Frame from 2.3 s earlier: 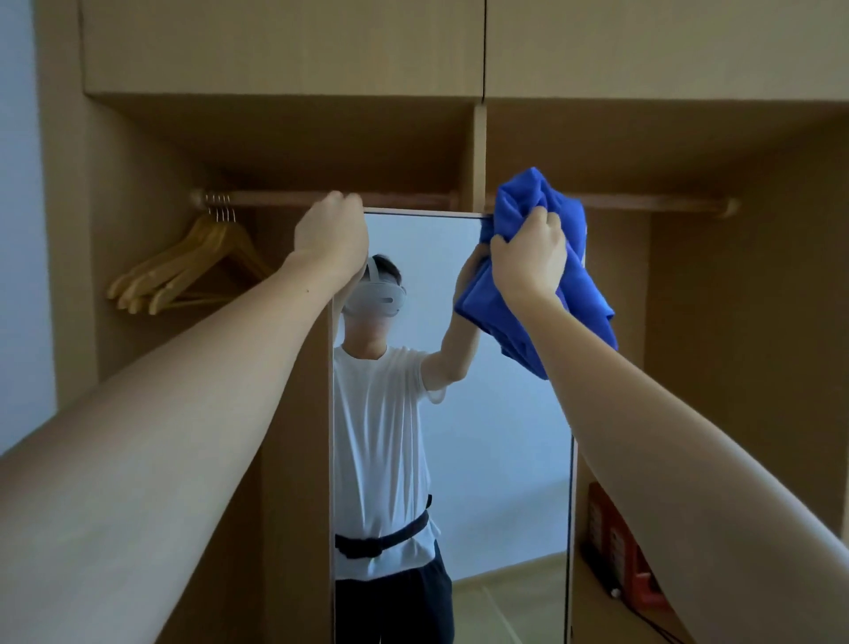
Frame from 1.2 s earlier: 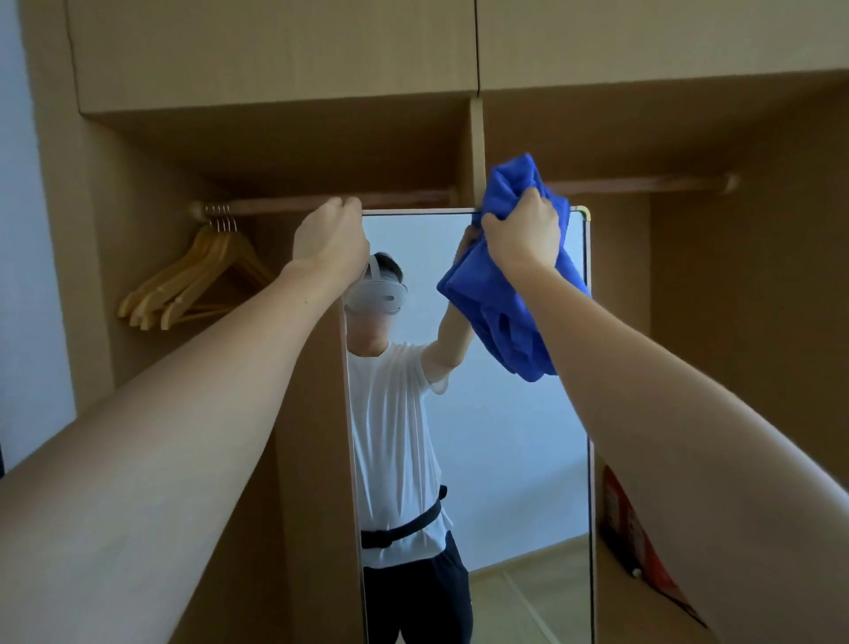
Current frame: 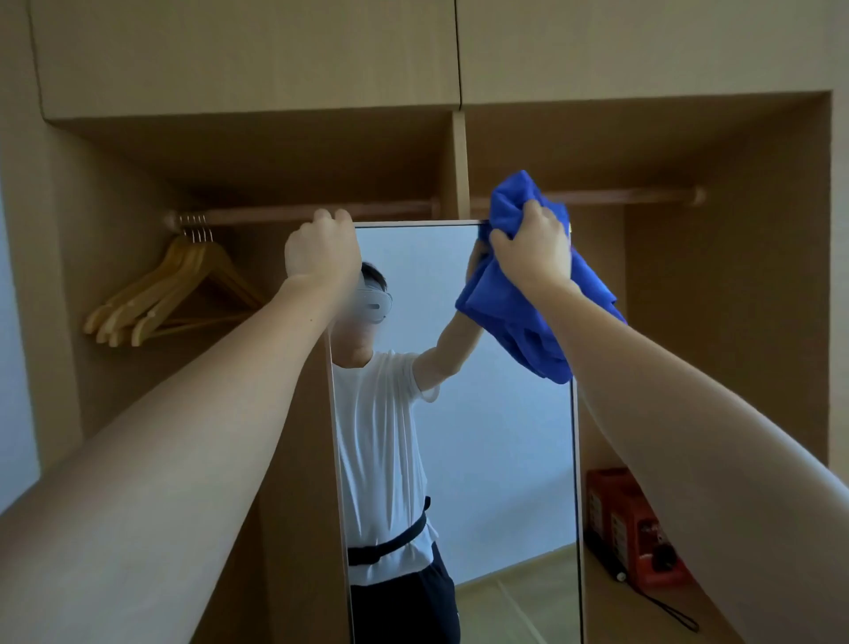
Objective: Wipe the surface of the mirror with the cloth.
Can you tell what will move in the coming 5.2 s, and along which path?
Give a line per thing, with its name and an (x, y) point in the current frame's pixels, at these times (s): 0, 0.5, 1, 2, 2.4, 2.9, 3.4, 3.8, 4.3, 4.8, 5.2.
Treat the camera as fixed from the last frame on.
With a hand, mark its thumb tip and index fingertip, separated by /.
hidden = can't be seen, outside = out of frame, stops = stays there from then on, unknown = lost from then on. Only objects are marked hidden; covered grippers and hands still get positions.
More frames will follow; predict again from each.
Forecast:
blue cloth: (531, 281) (530, 286) (463, 287) (416, 288) (417, 278) (407, 268) (395, 277) (396, 272) (404, 283) (402, 296) (399, 331)
left hand: (337, 243)/(333, 219) (335, 238)/(333, 225) (341, 240)/(337, 223) (322, 236)/(336, 217) (324, 242)/(330, 221) (326, 253)/(329, 241) (316, 257)/(334, 255) (290, 248)/(332, 279) (306, 264)/(331, 278) (308, 273)/(333, 277) (309, 275)/(328, 281)
right hand: (506, 229)/(520, 223) (506, 236)/(521, 229) (420, 233)/(438, 222) (381, 229)/(401, 218) (363, 241)/(374, 214) (354, 235)/(362, 205) (328, 257)/(334, 236) (336, 243)/(342, 222) (340, 262)/(340, 238) (337, 272)/(340, 253) (342, 308)/(343, 291)

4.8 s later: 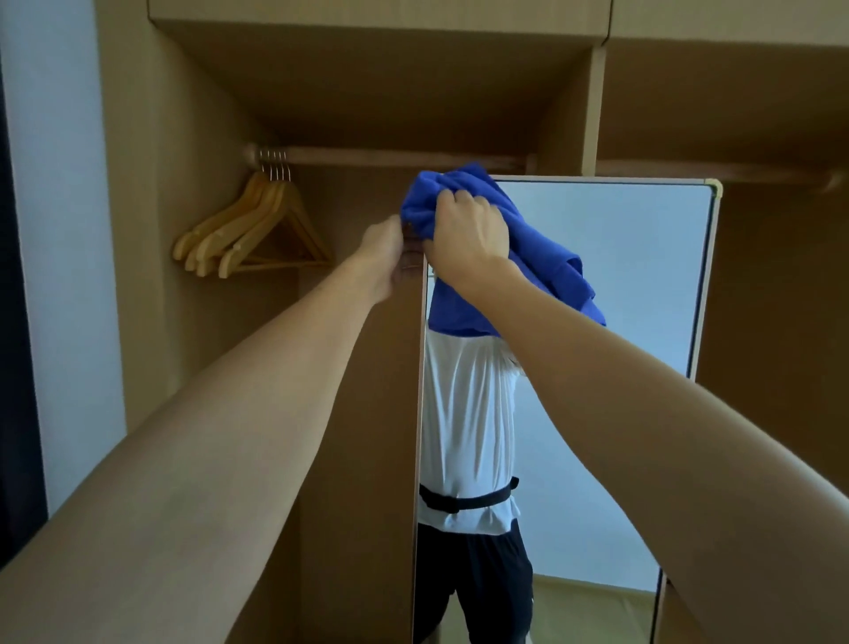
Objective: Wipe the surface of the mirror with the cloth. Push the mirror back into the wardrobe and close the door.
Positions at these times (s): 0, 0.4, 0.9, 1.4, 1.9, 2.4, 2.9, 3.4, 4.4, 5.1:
blue cloth: (507, 255) (500, 292) (499, 326) (489, 351) (485, 400) (440, 567) outside outside (761, 595) outside
full-length framed mirror: (556, 425) (554, 429) (552, 437) (553, 440) (553, 454) (540, 483) stops
left hand: (407, 219)/(429, 227) (409, 221)/(424, 231) (415, 236)/(427, 249) (417, 261)/(428, 280) (404, 323)/(415, 348) (361, 488)/(369, 495) outside outside (698, 588)/(686, 587) (736, 627)/(732, 627)
right hand: (440, 221)/(444, 200) (442, 261)/(442, 242) (439, 299)/(438, 286) (432, 324)/(437, 304) (417, 381)/(424, 359) (405, 528)/(416, 510) outside outside (750, 611)/(724, 575) outside/(735, 627)

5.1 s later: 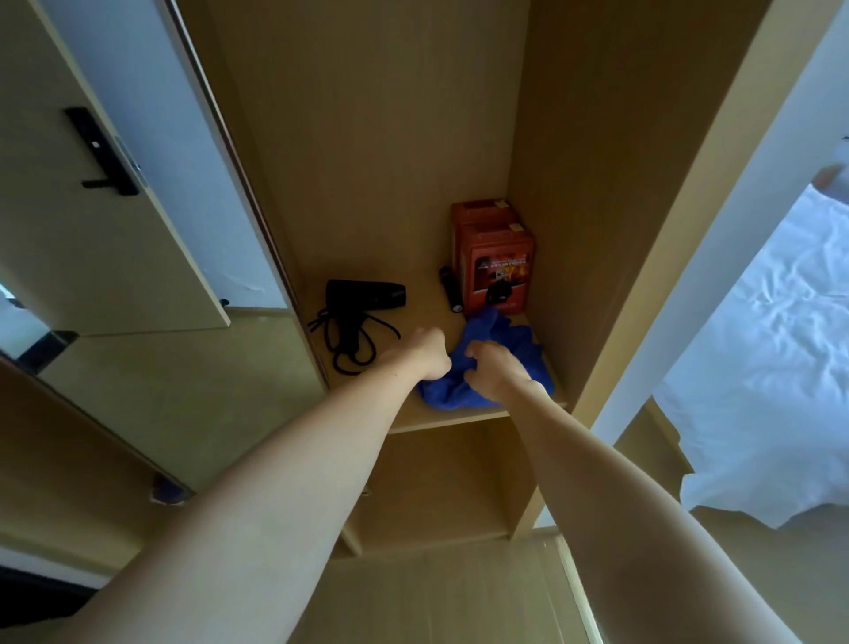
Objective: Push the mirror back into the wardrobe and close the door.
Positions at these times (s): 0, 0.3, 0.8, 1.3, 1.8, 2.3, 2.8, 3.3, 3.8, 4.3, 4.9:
full-length framed mirror: (146, 279) (146, 279) (146, 279) (146, 279) (121, 239) (119, 244) (106, 252) (43, 287) outside outside (11, 274)
left hand: (436, 355)/(435, 355) (427, 353)/(428, 347) (217, 378)/(211, 393) outside outside outside outside outside outside outside outside
right hand: (471, 369)/(469, 347) (487, 353)/(478, 331) (350, 339)/(339, 324) (204, 287)/(199, 258) (221, 198)/(238, 152) (228, 212)/(239, 154) (204, 198)/(220, 182) (58, 269)/(79, 217) outside outside outside

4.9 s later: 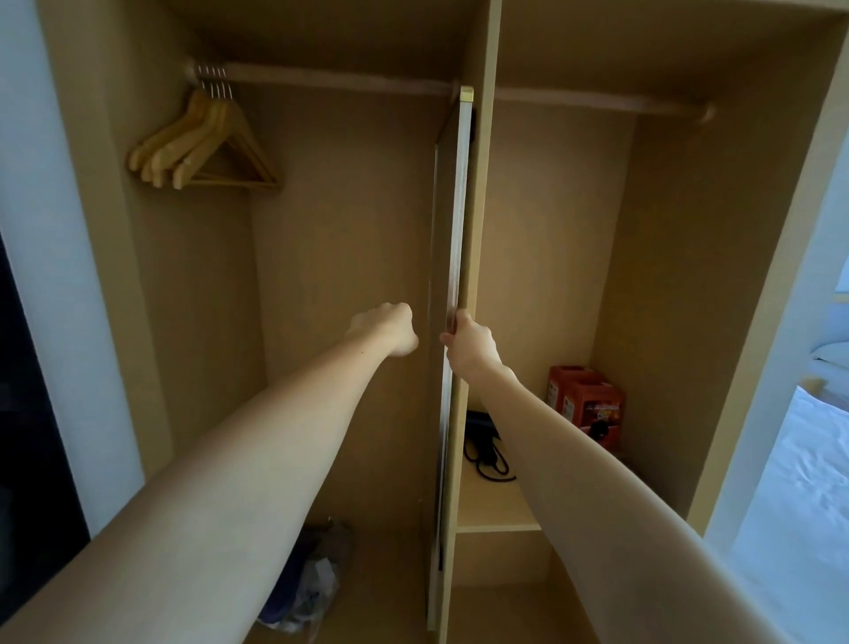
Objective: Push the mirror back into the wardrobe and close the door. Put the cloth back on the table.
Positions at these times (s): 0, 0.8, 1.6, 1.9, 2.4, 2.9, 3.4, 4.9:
blue cloth: (631, 493) (631, 493) (631, 493) (631, 493) (631, 493) (654, 417) (653, 404) (654, 377)
full-length framed mirror: (446, 359) (440, 338) stops
left hand: (399, 336)/(402, 330) (408, 320)/(408, 309) (487, 389)/(485, 392) (536, 427)/(535, 430) (586, 457)/(585, 457) (606, 504)/(587, 470) (592, 467)/(589, 456) (576, 417)/(581, 416)
right hand: (453, 337)/(452, 329) (454, 333)/(447, 327) (543, 411)/(533, 411) (592, 453)/(580, 450) (631, 488)/(626, 475) (625, 497)/(620, 484) (622, 475)/(610, 468) (622, 421)/(616, 419)

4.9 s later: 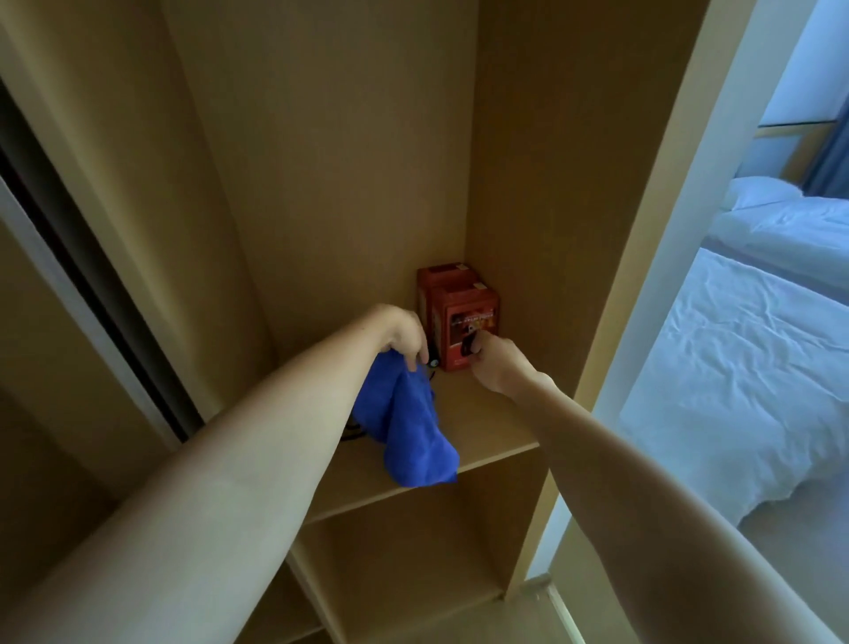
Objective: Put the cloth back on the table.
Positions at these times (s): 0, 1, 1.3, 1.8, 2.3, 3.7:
blue cloth: (403, 416) (455, 422) (492, 439) (638, 521) outside outside
left hand: (412, 365)/(425, 357) (449, 372)/(468, 355) (494, 376)/(515, 382) (721, 460)/(690, 450) outside outside
right hand: (476, 355)/(473, 350) (520, 385)/(516, 382) (569, 421)/(567, 414) (778, 512)/(776, 500) outside outside

